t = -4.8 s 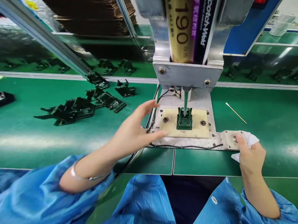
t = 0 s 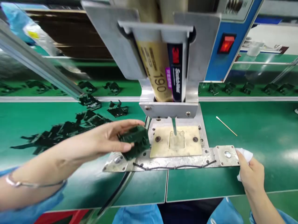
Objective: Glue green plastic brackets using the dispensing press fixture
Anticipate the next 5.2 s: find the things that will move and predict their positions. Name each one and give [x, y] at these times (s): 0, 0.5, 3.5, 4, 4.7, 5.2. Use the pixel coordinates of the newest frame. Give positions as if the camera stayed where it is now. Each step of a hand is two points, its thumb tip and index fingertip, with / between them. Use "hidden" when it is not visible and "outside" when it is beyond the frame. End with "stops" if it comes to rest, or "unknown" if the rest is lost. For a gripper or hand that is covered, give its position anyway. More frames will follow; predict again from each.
green plastic bracket: [135, 141] [178, 144] [178, 137] stops
white wiping cloth: [244, 159] [245, 158] [244, 154] stops
left hand: [138, 150]/[146, 129] [179, 145]/[175, 135] [126, 150]/[124, 145] [123, 150]/[126, 144] [126, 149]/[125, 143] [121, 152]/[116, 146]
right hand: [236, 152]/[234, 154] [237, 152]/[235, 154] [238, 146]/[237, 144] [234, 145]/[234, 144] [235, 145]/[234, 145] [235, 146]/[235, 147]

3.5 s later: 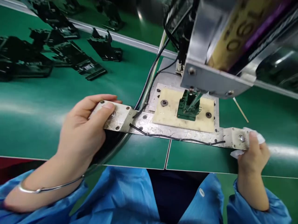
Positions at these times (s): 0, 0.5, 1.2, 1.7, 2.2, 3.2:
green plastic bracket: [189, 106] [189, 106] [189, 106] [189, 106] [189, 106] [179, 161]
left hand: [119, 105]/[116, 99] [114, 102]/[117, 98] [117, 104]/[115, 97] [111, 106]/[103, 97] [178, 120]/[173, 80] [183, 187]/[181, 143]
right hand: [251, 132]/[245, 129] [245, 130]/[238, 129] [247, 131]/[241, 130] [246, 131]/[241, 132] [244, 132]/[238, 132] unknown

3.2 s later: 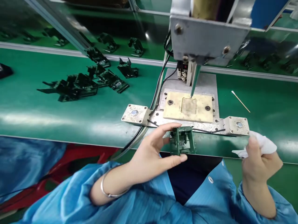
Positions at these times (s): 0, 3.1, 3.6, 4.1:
green plastic bracket: [182, 141] [193, 82] hidden hidden
left hand: [184, 156]/[181, 126] [201, 71]/[198, 88] unknown

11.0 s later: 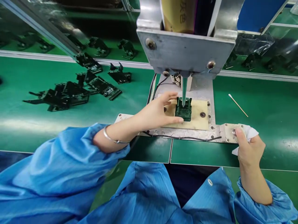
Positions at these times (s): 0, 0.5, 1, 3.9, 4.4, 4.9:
green plastic bracket: [183, 110] [176, 133] outside hidden hidden hidden
green plastic bracket: hidden hidden hidden hidden [127, 114] [177, 120]
white wiping cloth: [248, 135] [248, 134] [257, 156] hidden [249, 143] [249, 145]
left hand: [183, 119]/[178, 95] [185, 122]/[171, 131] outside/[136, 213] unknown
right hand: [236, 128]/[237, 130] [236, 127]/[236, 130] [238, 147]/[242, 151] unknown

